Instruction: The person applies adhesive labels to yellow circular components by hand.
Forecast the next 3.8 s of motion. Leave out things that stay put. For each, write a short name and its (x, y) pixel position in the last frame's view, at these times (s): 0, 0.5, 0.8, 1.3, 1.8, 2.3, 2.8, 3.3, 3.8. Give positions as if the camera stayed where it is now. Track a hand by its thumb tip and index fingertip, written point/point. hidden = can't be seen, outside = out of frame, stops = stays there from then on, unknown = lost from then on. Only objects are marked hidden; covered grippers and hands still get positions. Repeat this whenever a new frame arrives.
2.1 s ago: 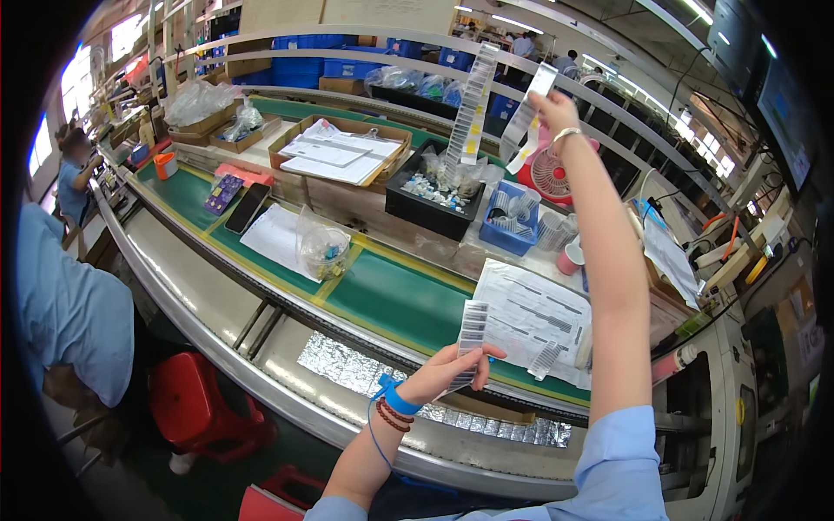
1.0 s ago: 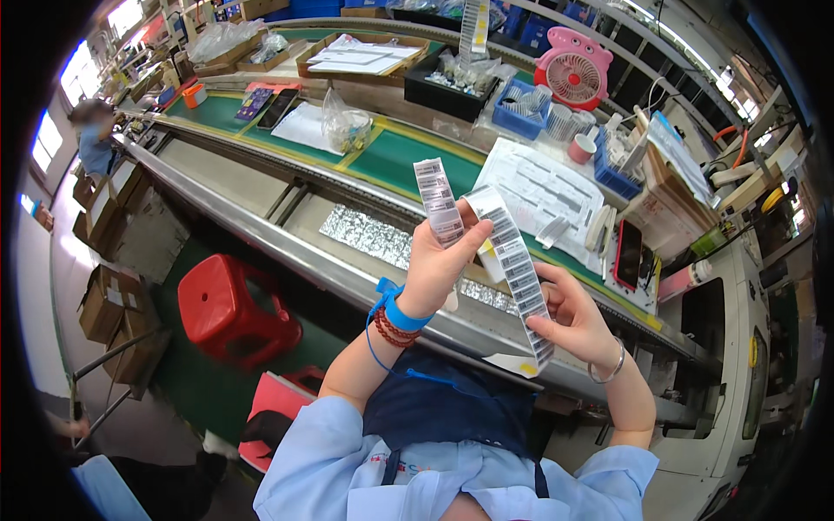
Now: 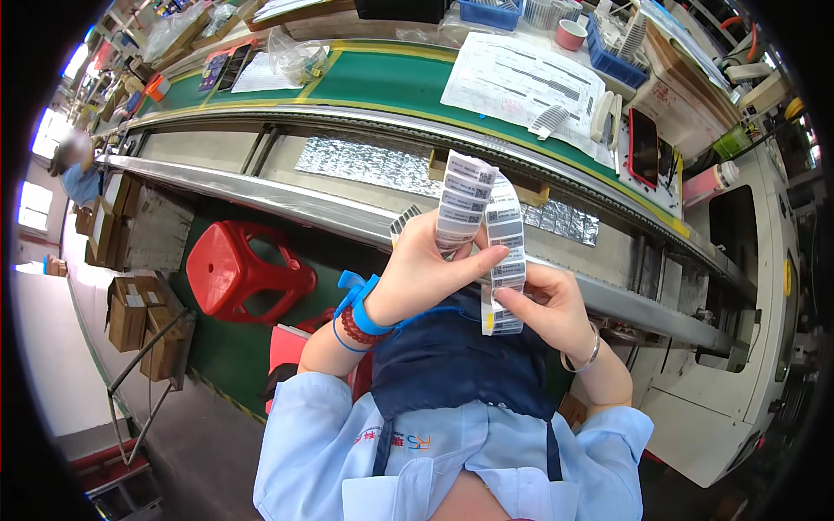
short barcode label strip: (459, 219) (432, 209) (426, 209) (437, 234) (429, 241) (426, 243) (422, 249) (429, 243) (443, 248)
long barcode label strip with yellow tape: (506, 260) (496, 259) (486, 267) (494, 271) (498, 261) (496, 261) (499, 262) stops
left hand: (500, 254)/(482, 256) (481, 233)/(482, 201) (476, 235)/(477, 198) (489, 254)/(485, 224) (487, 259)/(476, 238) (483, 253)/(472, 238) (479, 257)/(469, 225) (474, 249)/(464, 227) (494, 266)/(484, 265)
right hand: (501, 297)/(490, 284) (496, 324)/(492, 324) (496, 338)/(497, 336) (494, 284)/(499, 274) (500, 276)/(503, 276) (503, 275)/(501, 266) (499, 286)/(503, 274) (499, 284)/(504, 267) (506, 283)/(515, 274)

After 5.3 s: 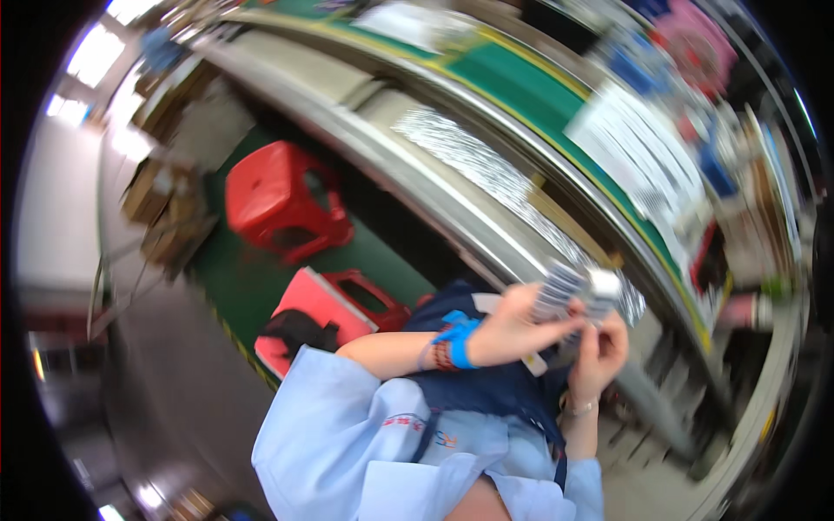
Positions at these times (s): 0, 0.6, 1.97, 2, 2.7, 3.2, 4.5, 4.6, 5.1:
short barcode label strip: (556, 293) (541, 260) (538, 306) (538, 306) (561, 296) (556, 343) (549, 296) (552, 301) (554, 306)
long barcode label strip with yellow tape: (599, 297) (588, 263) (580, 339) (580, 339) (572, 353) (579, 358) (569, 337) (566, 342) (588, 345)
left hand: (576, 329)/(576, 311) (564, 304)/(563, 284) (570, 338)/(584, 318) (571, 338)/(585, 319) (572, 324)/(594, 302) (569, 357)/(567, 348) (569, 329)/(563, 332) (569, 334)/(562, 336) (564, 341)/(561, 340)
right hand: (582, 328)/(590, 330) (580, 289)/(576, 288) (587, 340)/(598, 326) (586, 340)/(597, 326) (586, 353)/(607, 324) (580, 366)/(584, 365) (584, 352)/(590, 340) (586, 351)/(592, 338) (607, 340)/(607, 318)

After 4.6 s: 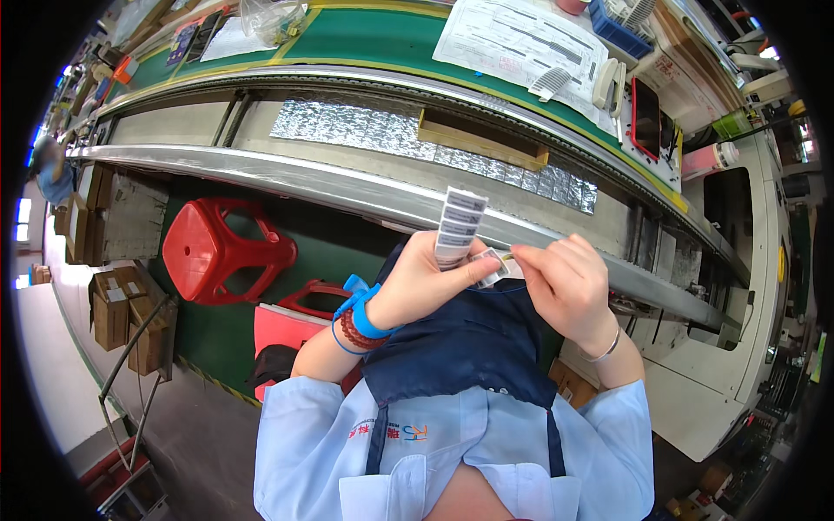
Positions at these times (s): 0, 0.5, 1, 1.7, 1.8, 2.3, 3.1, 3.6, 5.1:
short barcode label strip: (457, 231) (464, 235) (477, 235) (482, 238) (483, 238) (491, 242) (440, 274) (429, 267) (582, 273)
long barcode label strip with yellow tape: (495, 267) (522, 260) (516, 277) (517, 277) (518, 278) (521, 279) (480, 282) (478, 289) (570, 318)
left hand: (492, 258)/(489, 263) (493, 266)/(491, 267) (503, 284)/(501, 280) (505, 287)/(501, 283) (504, 289)/(499, 285) (512, 297)/(507, 289) (459, 297)/(461, 292) (458, 306)/(454, 300) (575, 330)/(578, 297)
right hand: (525, 267)/(521, 252) (540, 245)/(529, 221) (532, 266)/(527, 250) (531, 268)/(527, 250) (532, 269)/(527, 251) (529, 277)/(527, 255) (470, 187)/(453, 181) (457, 172)/(457, 171) (587, 320)/(570, 306)

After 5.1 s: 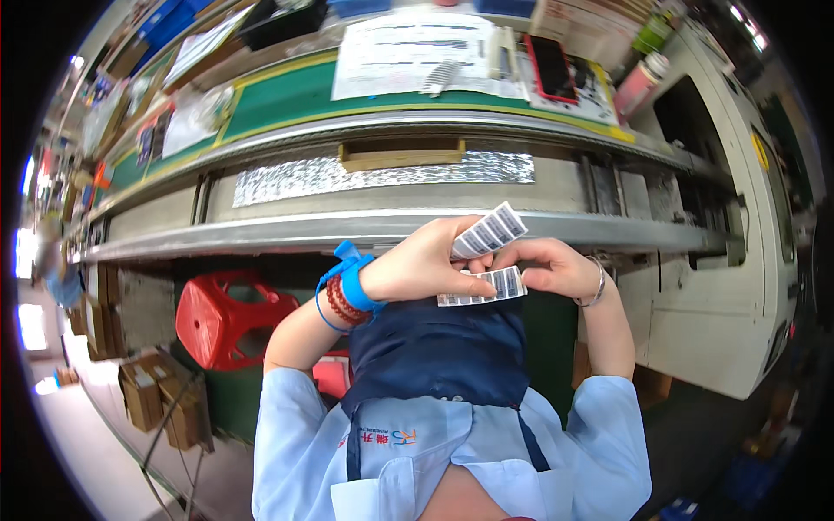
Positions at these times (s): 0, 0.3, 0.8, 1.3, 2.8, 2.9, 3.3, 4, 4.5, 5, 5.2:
short barcode label strip: (485, 236) (364, 172) (364, 224) (350, 218) (343, 237) (344, 237) (350, 237) (355, 240) stops
long barcode label strip with yellow tape: (495, 285) (456, 229) (414, 205) (411, 220) (409, 232) stops
left hand: (498, 295)/(492, 261) (399, 203)/(393, 193) (407, 221)/(404, 216) (394, 216)/(392, 214) (390, 230)/(387, 231) (390, 230)/(387, 231) (396, 234)/(392, 235) (400, 239)/(397, 237) (399, 240)/(393, 242) stops
right hand: (517, 282)/(501, 275) (474, 257)/(465, 255) (429, 226)/(421, 198) (428, 241)/(433, 227) (433, 257)/(442, 251) stops

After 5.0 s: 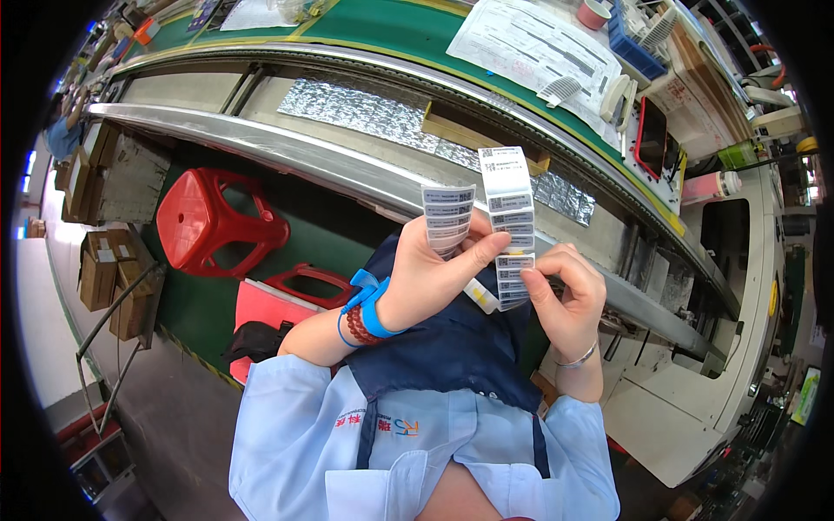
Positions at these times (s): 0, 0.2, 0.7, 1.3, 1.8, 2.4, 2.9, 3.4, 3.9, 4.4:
short barcode label strip: (447, 223) (448, 224) (459, 242) (479, 232) (482, 174) (338, 88) (262, 107) (252, 121) (249, 175) (266, 217)
long barcode label strip with yellow tape: (513, 245) (515, 246) (517, 251) (520, 248) (507, 238) (398, 130) (357, 130) (360, 147) (347, 195) (338, 216)
left hand: (502, 244)/(491, 243) (504, 248)/(493, 249) (510, 270)/(506, 245) (518, 270)/(511, 232) (515, 199)/(514, 207) outside/(366, 16) (231, 26)/(245, 29) (229, 55)/(233, 66) (232, 119)/(232, 121) (255, 163)/(250, 163)
right hand: (520, 272)/(532, 276) (520, 273)/(531, 276) (523, 273)/(533, 276) (525, 255)/(535, 253) (522, 226)/(526, 211) (406, 230)/(398, 199) (443, 227)/(422, 217) (467, 245)/(442, 196) (461, 273)/(431, 252) (414, 266)/(401, 269)

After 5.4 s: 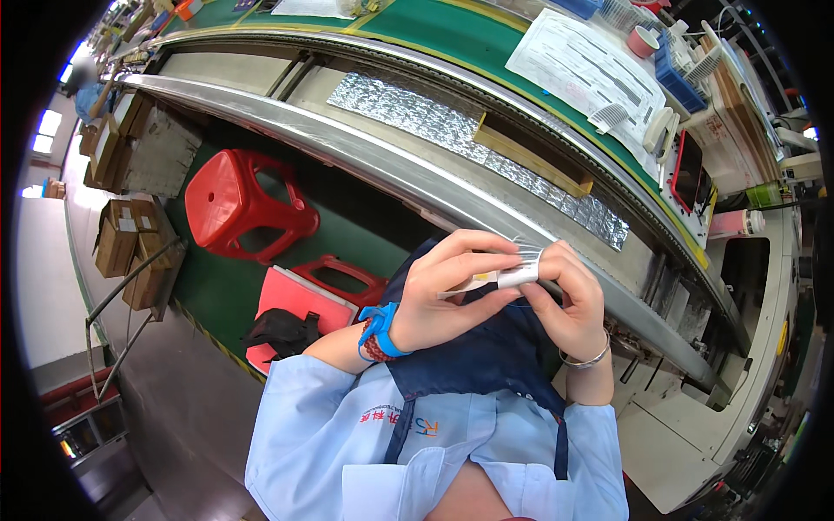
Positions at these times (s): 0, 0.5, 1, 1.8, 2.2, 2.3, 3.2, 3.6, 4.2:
short barcode label strip: (521, 250) (468, 295) (493, 256) (510, 302) (499, 285) (473, 252) (524, 296) (529, 314) (507, 247)
long barcode label strip with yellow tape: (516, 275) (523, 284) (517, 308) (544, 276) (546, 308) (577, 290) (561, 292) (561, 290) (564, 316)
left hand: (507, 288)/(519, 261) (509, 293)/(512, 279) (514, 287)/(529, 269) (511, 312)/(512, 304) (510, 296)/(510, 294) (504, 283)/(504, 282) (519, 283)/(541, 253) (510, 289)/(546, 260) (515, 248)/(519, 232)
right hand: (520, 290)/(525, 279) (525, 286)/(530, 275) (532, 306)/(536, 283) (533, 317)/(545, 311) (560, 303)/(563, 304) (586, 287)/(585, 291) (550, 286)/(540, 265) (549, 286)/(544, 270) (547, 296)/(548, 288)

